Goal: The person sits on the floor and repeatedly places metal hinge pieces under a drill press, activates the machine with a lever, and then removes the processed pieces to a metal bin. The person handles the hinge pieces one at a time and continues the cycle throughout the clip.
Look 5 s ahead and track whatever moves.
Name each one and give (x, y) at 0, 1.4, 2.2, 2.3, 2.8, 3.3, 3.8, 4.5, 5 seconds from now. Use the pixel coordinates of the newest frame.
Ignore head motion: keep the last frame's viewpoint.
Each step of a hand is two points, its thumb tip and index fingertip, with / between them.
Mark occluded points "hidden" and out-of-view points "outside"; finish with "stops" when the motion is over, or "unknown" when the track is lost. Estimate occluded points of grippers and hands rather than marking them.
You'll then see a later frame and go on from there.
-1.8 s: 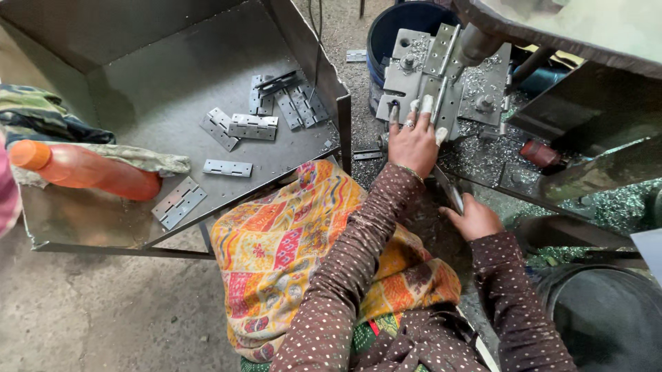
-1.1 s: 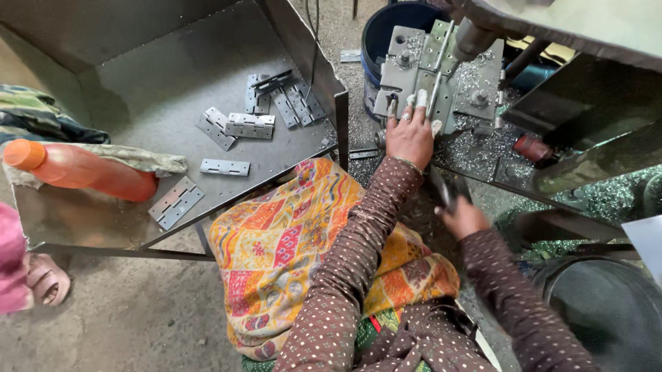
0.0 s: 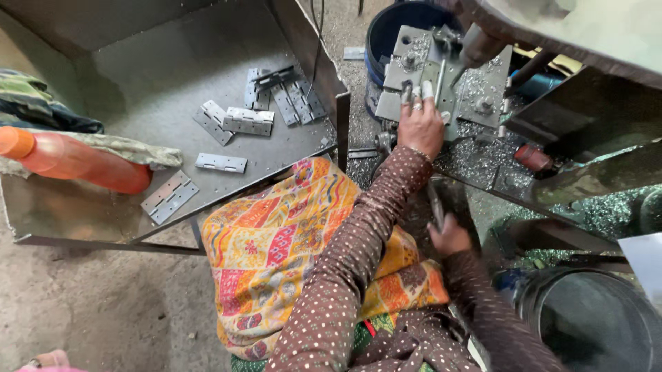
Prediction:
metal drill press lever: (435, 205) (444, 192) (442, 190) (443, 192) (442, 189) (443, 192) (445, 190) (435, 202) (442, 201)
steel butt hinge: (440, 82) (447, 61) (449, 136) (443, 125) (425, 101) (437, 101) (440, 89) (447, 71) (452, 58)
left hand: (433, 113)/(428, 108) (435, 97)/(432, 101) (434, 155)/(436, 144) (452, 139)/(446, 130) (424, 115)/(405, 100) (429, 122)/(426, 111) (434, 115)/(428, 106) (435, 112)/(432, 111) (440, 104)/(435, 104)
right hand: (426, 217)/(445, 212) (434, 216)/(455, 216) (435, 211)/(455, 210) (436, 211)/(457, 211) (436, 211)/(458, 211) (434, 213)/(456, 215) (436, 212)/(458, 211) (427, 217)/(447, 209) (431, 214)/(449, 214)

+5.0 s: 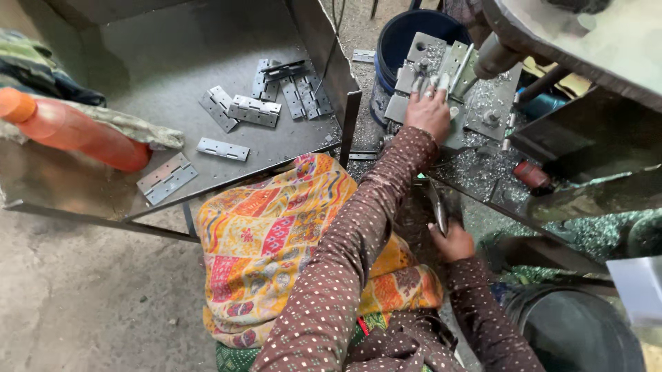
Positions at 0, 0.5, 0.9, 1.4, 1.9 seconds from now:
metal drill press lever: (438, 209) (444, 208) (474, 197) (493, 193) (480, 193)
steel butt hinge: (223, 150) (223, 150) (209, 148) (239, 154) (244, 139)
left hand: (445, 113)/(441, 113) (429, 132)/(431, 107) (238, 129)/(234, 119) (223, 134)/(229, 124) (234, 144)/(237, 137)
right hand: (425, 221)/(444, 223) (426, 220)/(445, 214) (462, 215)/(484, 223) (483, 218)/(499, 225) (472, 215)/(490, 225)

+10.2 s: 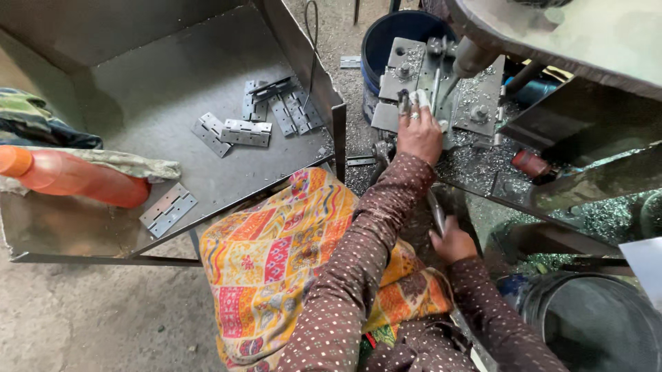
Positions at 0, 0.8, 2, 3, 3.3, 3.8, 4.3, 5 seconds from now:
metal drill press lever: (437, 211) (435, 205) (444, 197) (443, 198) (443, 198) (433, 209) stops
steel butt hinge: (434, 91) (433, 96) (438, 82) (397, 110) (411, 115) (433, 108) (434, 93) (440, 81)
left hand: (431, 123)/(425, 115) (426, 127)/(422, 121) (429, 125)/(425, 125) (421, 116)/(421, 100) (427, 141)/(404, 121) (428, 130)/(426, 126) (429, 118)/(428, 105) (428, 125)/(428, 116)
right hand: (432, 227)/(451, 215) (428, 225)/(449, 214) (438, 215)/(458, 205) (455, 200)/(476, 187) (453, 200)/(471, 189) (427, 221)/(447, 210) stops

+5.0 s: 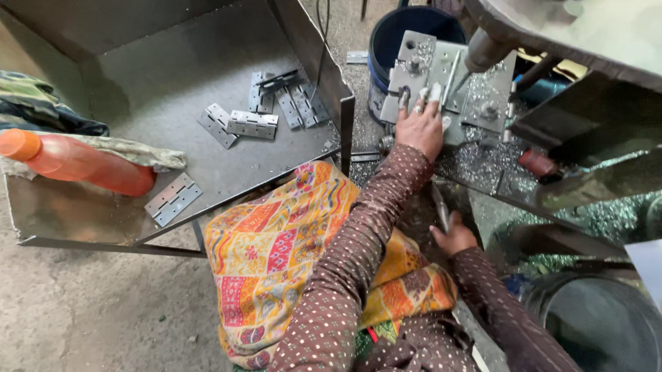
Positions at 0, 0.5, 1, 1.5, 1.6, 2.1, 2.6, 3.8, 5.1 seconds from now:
metal drill press lever: (441, 206) (446, 206) (478, 199) (496, 210) (492, 208) (486, 203) (473, 200) (447, 197) (438, 211)
steel butt hinge: (450, 76) (456, 62) (452, 66) (452, 66) (452, 66) (452, 66) (452, 66) (452, 66) (455, 54)
steel butt hinge: (252, 125) (252, 125) (251, 122) (282, 142) (284, 147) (288, 144) (292, 149) (445, 106) (442, 106)
left hand: (436, 120)/(436, 111) (436, 121)/(436, 116) (285, 127)/(256, 116) (268, 139)/(261, 121) (273, 143)/(269, 130) (288, 151)/(275, 128) (287, 148)/(284, 142) (433, 137)/(433, 123) (433, 132)/(430, 119)
right hand: (430, 221)/(453, 212) (432, 223)/(453, 209) (471, 212)/(493, 200) (488, 227)/(509, 219) (485, 225)/(508, 219) (478, 219)/(501, 212) (466, 217)/(486, 207) (440, 219)/(462, 209) (427, 222)/(446, 212)

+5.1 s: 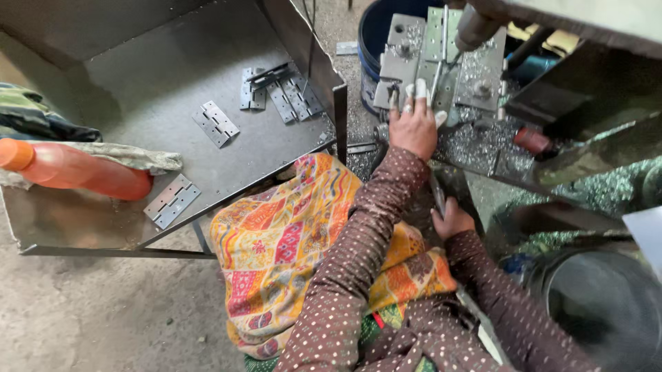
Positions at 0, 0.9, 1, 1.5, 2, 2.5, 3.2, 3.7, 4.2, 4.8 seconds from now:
metal drill press lever: (438, 194) (446, 179) (443, 186) (446, 181) stops
steel butt hinge: (435, 87) (439, 65) (442, 59) (441, 47) (437, 67) (447, 126) (398, 86) (435, 88) (436, 91) (432, 84)
left hand: (428, 115)/(424, 103) (432, 97)/(429, 92) (434, 90)/(433, 84) (429, 81)/(428, 83) (426, 109)/(425, 102) (431, 127)/(422, 112) (407, 95)/(405, 74) (431, 119)/(426, 109) (429, 116)/(424, 106) (431, 107)/(424, 100)
right hand: (428, 206)/(446, 195) (440, 204)/(462, 194) (435, 207)/(456, 196) (437, 205)/(459, 197) (444, 194)/(460, 186) (465, 178)/(479, 170) (460, 180)/(473, 173) (459, 183)/(474, 176) (432, 203)/(457, 186) (434, 200)/(456, 194)

